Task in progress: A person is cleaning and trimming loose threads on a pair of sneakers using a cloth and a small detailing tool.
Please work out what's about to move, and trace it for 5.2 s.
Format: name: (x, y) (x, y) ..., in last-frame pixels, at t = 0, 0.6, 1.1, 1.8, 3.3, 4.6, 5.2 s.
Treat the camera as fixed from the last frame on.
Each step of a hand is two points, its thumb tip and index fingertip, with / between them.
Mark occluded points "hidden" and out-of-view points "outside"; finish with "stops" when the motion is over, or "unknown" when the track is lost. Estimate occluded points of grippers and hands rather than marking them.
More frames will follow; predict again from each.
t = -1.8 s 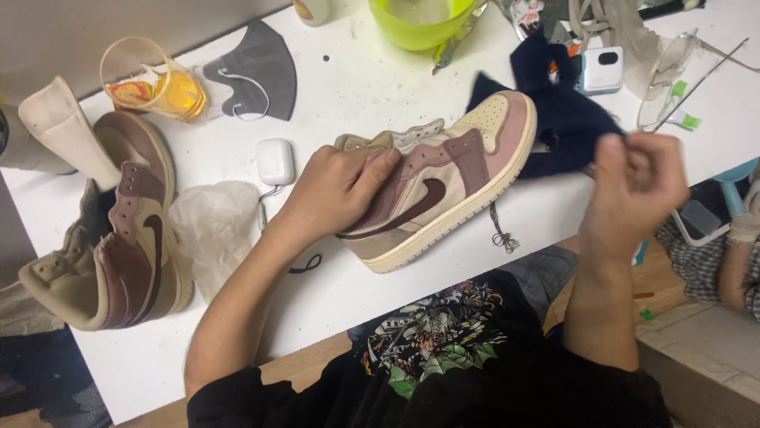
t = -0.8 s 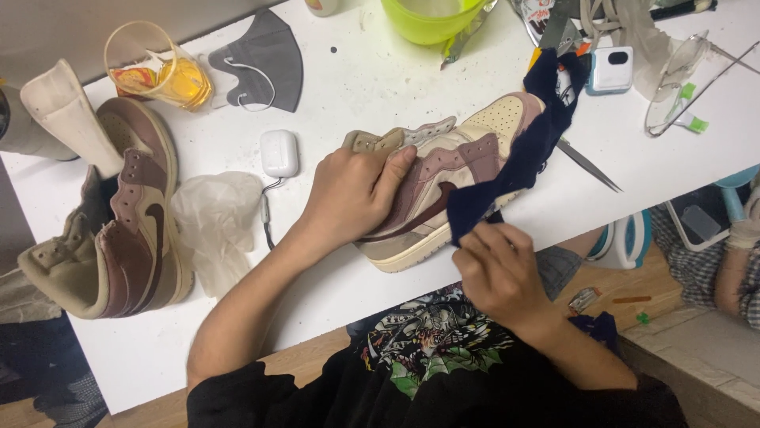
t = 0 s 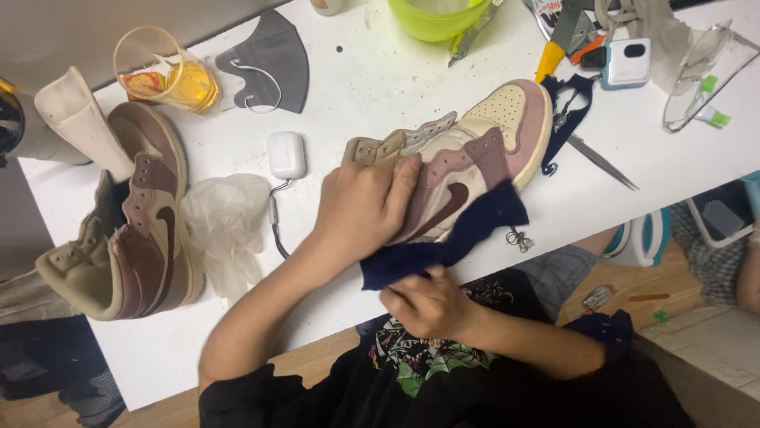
torn navy cloth: (473, 228) (554, 194) (521, 190) (483, 213) (461, 215) (507, 155) (596, 173)
left hand: (421, 156)/(396, 196) (415, 159)/(396, 193) (424, 161)/(406, 194) (417, 143)/(399, 185) (410, 137)/(396, 179) (432, 159)/(414, 192) (404, 148)/(393, 174)
right hand: (393, 293)/(389, 298) (558, 226)/(593, 247) (501, 229)/(484, 211) (471, 250)/(449, 246) (397, 276)/(381, 277) (475, 210)/(458, 186) (667, 221)/(722, 221)

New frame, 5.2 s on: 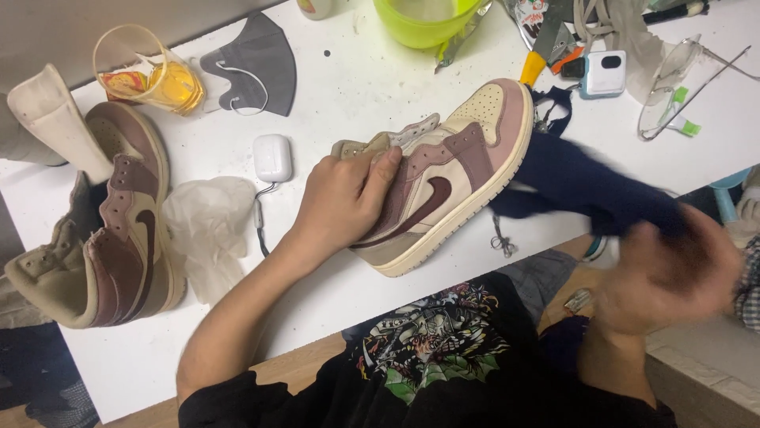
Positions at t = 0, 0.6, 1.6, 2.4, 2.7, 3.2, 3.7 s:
torn navy cloth: (576, 181) (506, 181) (487, 219) (512, 192) (479, 225) (514, 224) (541, 175)
left hand: (392, 155)/(381, 180) (409, 161)/(393, 198) (413, 166)/(396, 202) (395, 148)/(384, 200) (396, 141)/(383, 197) (390, 133)/(372, 188) (411, 189)/(372, 215)
right hand: (642, 227)/(691, 227) (468, 214)/(450, 187) (445, 265)/(423, 249) (491, 238)/(474, 217) (444, 278)/(434, 273) (535, 257)/(540, 255) (546, 204)/(561, 177)

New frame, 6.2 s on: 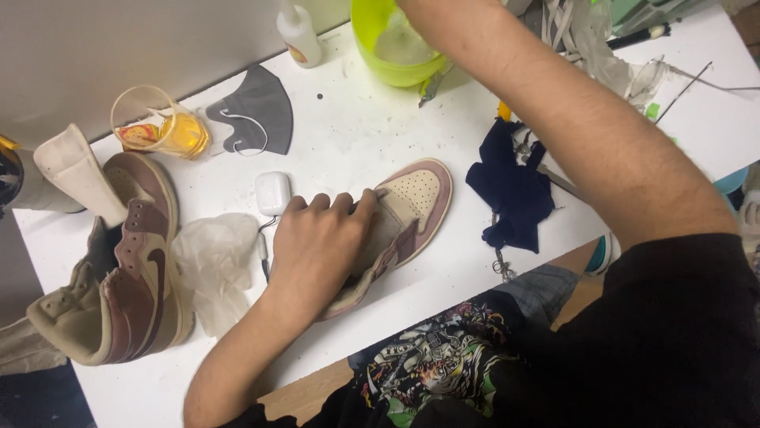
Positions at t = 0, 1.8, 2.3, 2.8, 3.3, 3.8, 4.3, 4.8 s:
pink and cream high-top sneaker: (374, 235) (396, 228) stops
white toothbrush: hidden hidden (469, 221) (490, 207) (511, 190) (499, 213) (471, 238) (511, 202)
left hand: (354, 224)/(363, 200) (366, 201)/(369, 207) stops

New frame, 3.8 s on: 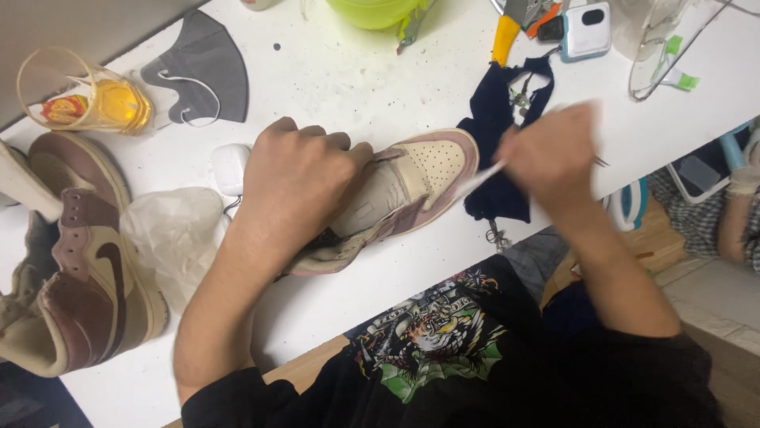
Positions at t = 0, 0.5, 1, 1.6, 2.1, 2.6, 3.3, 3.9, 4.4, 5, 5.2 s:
white toothbrush: (489, 172) (458, 203) (502, 160) (472, 180) (483, 184) (453, 202) (498, 149) (493, 135) (454, 169) (470, 143) (499, 152)
right hand: (513, 121)/(517, 152) (487, 145)/(496, 171) (526, 119)/(522, 151) (487, 151)/(497, 179) (517, 149)/(517, 188) (481, 160)/(490, 196) (532, 108)/(525, 141) (525, 93)/(516, 133) (487, 117)/(494, 153) (503, 100)/(506, 137) (524, 100)/(530, 136)

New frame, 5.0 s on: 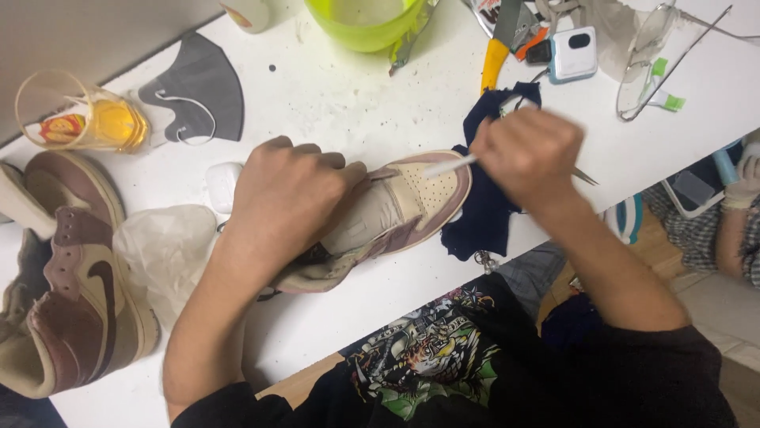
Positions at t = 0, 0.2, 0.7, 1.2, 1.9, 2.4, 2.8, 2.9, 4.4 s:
torn navy cloth: (484, 177) (484, 177) (484, 177) (484, 177) (484, 177) (484, 177) (484, 177) (484, 177) (462, 174)
white toothbrush: (463, 160) (492, 169) (464, 201) (493, 167) (477, 205) (530, 70) hidden hidden hidden
left hand: (337, 183)/(331, 188) (338, 183)/(331, 187) (336, 182)/(329, 190) (338, 182)/(330, 189) (331, 179)/(327, 190) (338, 176)/(329, 188) (334, 176)/(349, 173) (349, 175)/(332, 184) (348, 172)/(330, 186)
right hand: (495, 119)/(498, 154) (515, 119)/(522, 154) (498, 147)/(509, 183) (517, 130)/(527, 167) (507, 159)/(516, 190) (596, 28)/(602, 71) outside/(517, 18) (474, 7)/(490, 45) (460, 214)/(428, 205)

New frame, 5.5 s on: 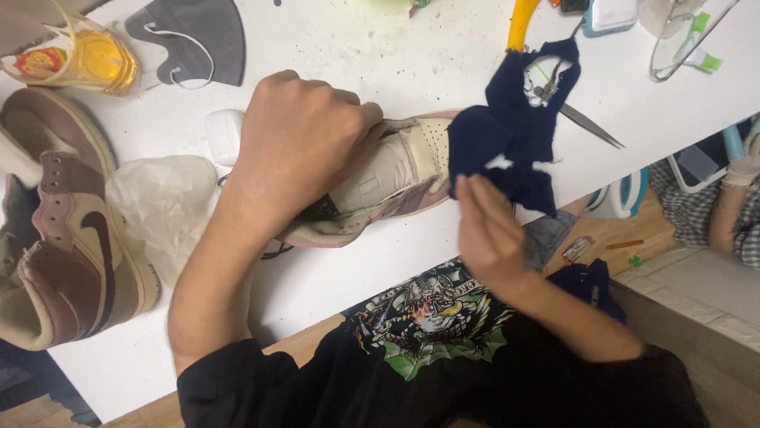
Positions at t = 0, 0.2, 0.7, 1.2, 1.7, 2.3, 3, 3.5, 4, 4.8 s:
torn navy cloth: (508, 133) (511, 146) (543, 120) (519, 147) (566, 134) (512, 163) (508, 134) (524, 114) (509, 129) (526, 142)
left hand: (353, 120)/(341, 139) (361, 119)/(340, 140) (364, 121)/(336, 146) (366, 107)/(339, 139) (369, 111)/(341, 141) (367, 113)/(342, 138) (372, 118)/(342, 137) (363, 123)/(345, 137) (352, 120)/(342, 136) (364, 117)/(345, 134)
right hand: (466, 194)/(461, 180) (430, 215)/(431, 204) (521, 182)/(525, 140) (432, 235)/(427, 215) (605, 191)/(656, 134) (444, 256)/(428, 228) (454, 175)/(440, 159) (503, 166)/(485, 134) (549, 186)/(516, 182) (482, 206)/(470, 195)

